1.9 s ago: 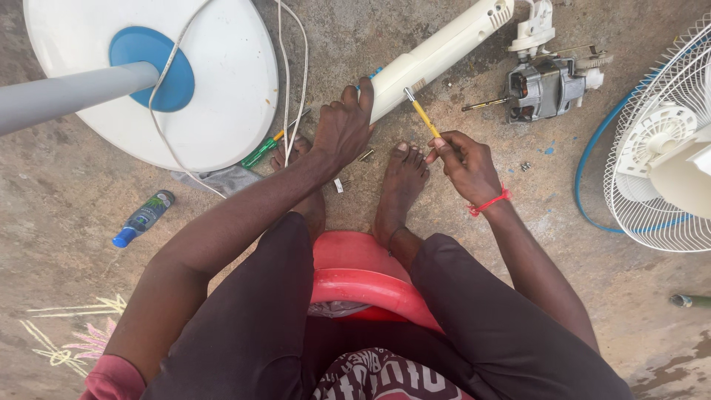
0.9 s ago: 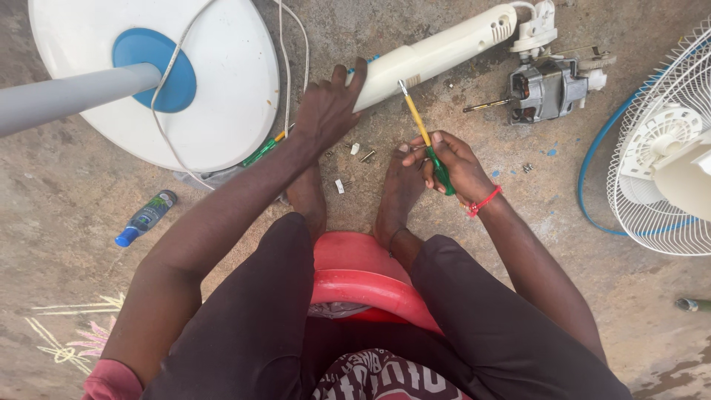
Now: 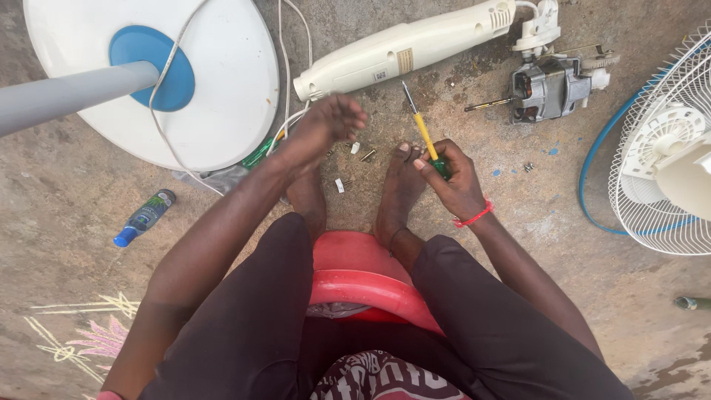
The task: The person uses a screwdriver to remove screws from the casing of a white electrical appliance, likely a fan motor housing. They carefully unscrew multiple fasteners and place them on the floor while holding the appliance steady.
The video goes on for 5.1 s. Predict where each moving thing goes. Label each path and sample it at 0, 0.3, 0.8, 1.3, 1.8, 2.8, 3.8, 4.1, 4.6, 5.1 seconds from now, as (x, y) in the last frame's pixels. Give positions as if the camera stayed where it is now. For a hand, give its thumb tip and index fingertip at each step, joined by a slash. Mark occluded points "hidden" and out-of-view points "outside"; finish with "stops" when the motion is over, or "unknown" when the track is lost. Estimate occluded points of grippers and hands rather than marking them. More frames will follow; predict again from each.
yellow screwdriver with green handle: (425, 134) (405, 142) (397, 148) (393, 147) (394, 150) (395, 148) (393, 149) stops
left hand: (345, 133)/(357, 111) (367, 137)/(377, 138) (344, 102)/(367, 93) (345, 105)/(364, 99) (350, 109)/(369, 103) (342, 106)/(358, 108) (334, 103)/(353, 104) (338, 104)/(356, 105) (325, 98)/(348, 97) (330, 98)/(353, 99)
right hand: (417, 164)/(423, 160) (402, 170)/(408, 166) (407, 171)/(408, 158) (408, 169)/(405, 153) (401, 173)/(405, 154) (401, 171)/(406, 151) (404, 172)/(406, 151) (404, 172)/(407, 149) stops

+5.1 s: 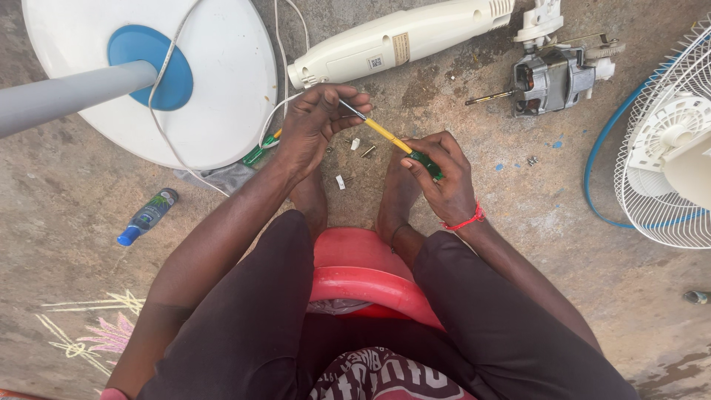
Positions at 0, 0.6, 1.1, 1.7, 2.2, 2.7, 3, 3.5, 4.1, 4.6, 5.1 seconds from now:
yellow screwdriver with green handle: (392, 139) (391, 132) (403, 130) (400, 131) (396, 130) (403, 132) stops
small metal screw: hidden (332, 94) (347, 94) (350, 93) (353, 93) (349, 96) (346, 99) (342, 102) hidden hidden hidden
left hand: (330, 93)/(353, 94) (316, 86)/(352, 80) (332, 89)/(338, 88) (337, 93)/(344, 92) (324, 83)/(341, 79) (342, 103)/(338, 85) (342, 103)/(339, 90) (345, 106)/(342, 92) (342, 100)/(340, 89) (342, 98)/(340, 92) (338, 95)/(338, 91)
right hand: (403, 163)/(406, 142) (406, 160)/(414, 136) (416, 157)/(422, 137) (411, 160)/(419, 135) (415, 157)/(419, 136) (422, 159)/(426, 139) (424, 159)/(428, 138) stops

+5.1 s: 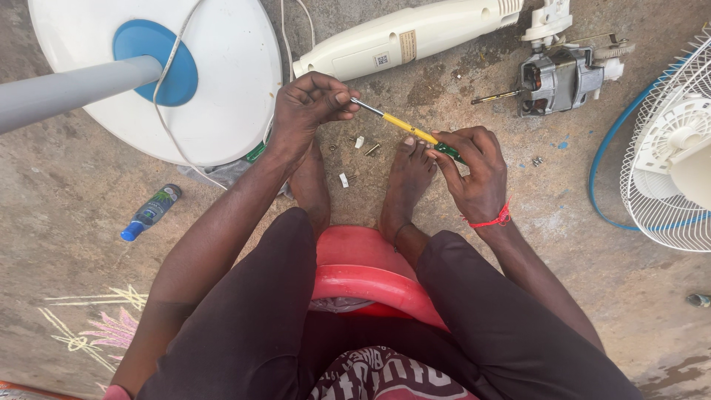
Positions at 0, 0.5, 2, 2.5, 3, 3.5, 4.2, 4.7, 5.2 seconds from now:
yellow screwdriver with green handle: (409, 129) (408, 129) (455, 150) (538, 99) (526, 92) (530, 86) (525, 86) (517, 83) (514, 81)
small metal screw: hidden (351, 101) (404, 116) (502, 33) (490, 31) (492, 19) (491, 28) hidden hidden
left hand: (342, 93)/(342, 89) (343, 94)/(345, 91) (357, 77)/(349, 23) (357, 86)/(349, 21) (359, 88)/(354, 27) (360, 93)/(354, 31) (361, 97)/(358, 36) stops
right hand: (429, 155)/(436, 134) (430, 155)/(437, 134) (467, 173)/(472, 157) (536, 130)/(550, 118) (528, 119)/(542, 107) (529, 111)/(543, 101) (524, 112)/(538, 100) (515, 109)/(533, 99) (511, 111)/(537, 103)

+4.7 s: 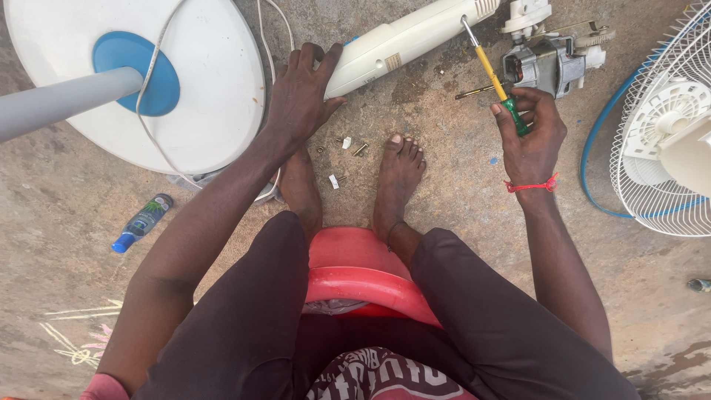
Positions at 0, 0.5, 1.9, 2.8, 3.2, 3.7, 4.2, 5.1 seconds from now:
right hand: (496, 106)/(512, 94) (490, 108)/(515, 98) (508, 100)/(523, 96) (496, 102)/(519, 92) (500, 106)/(519, 115) (498, 104)/(516, 93) stops

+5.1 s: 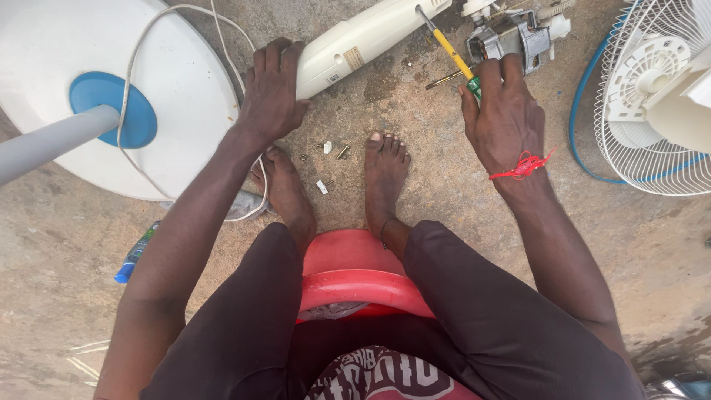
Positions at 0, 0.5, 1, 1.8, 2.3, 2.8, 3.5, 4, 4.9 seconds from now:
yellow screwdriver with green handle: (454, 57) (461, 51) (459, 37) (454, 71) (446, 84) (448, 86) (444, 91) (431, 97) (428, 96)
long white plastic fan housing: (351, 44) (354, 44) (350, 44) (347, 55) (346, 56) (346, 57) stops
left hand: (310, 105)/(297, 41) (394, 64)/outside (390, 58)/outside (387, 65)/(396, 0) (386, 64)/(398, 4) (387, 63)/(396, 5) (385, 67)/(396, 12) stops
right hand: (461, 89)/(482, 78) (466, 84)/(487, 59) (468, 58)/(492, 56) (468, 96)/(476, 109) (458, 104)/(458, 115) (459, 106)/(454, 113) (467, 100)/(447, 121) (447, 111)/(426, 125) (434, 122)/(427, 126)

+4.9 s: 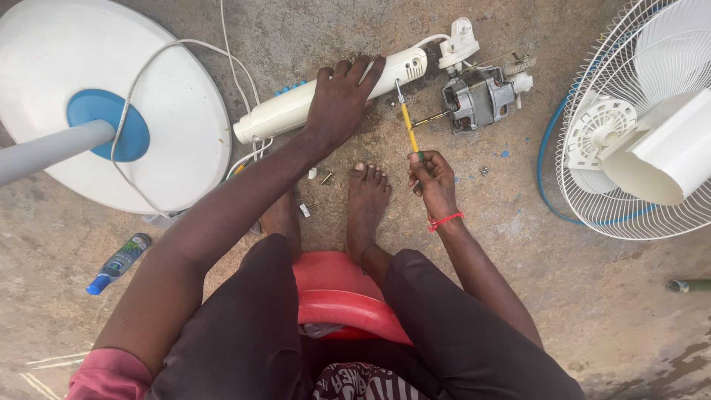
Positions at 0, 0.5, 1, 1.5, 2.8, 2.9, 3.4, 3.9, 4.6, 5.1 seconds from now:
left hand: (372, 107)/(378, 57) (370, 109)/(377, 58) (374, 107)/(377, 58) (371, 110)/(374, 58) (371, 108)/(375, 58) (372, 107)/(376, 58) (371, 106)/(376, 59) (370, 107)/(375, 59) (371, 109)/(378, 59) (369, 91)/(382, 53)

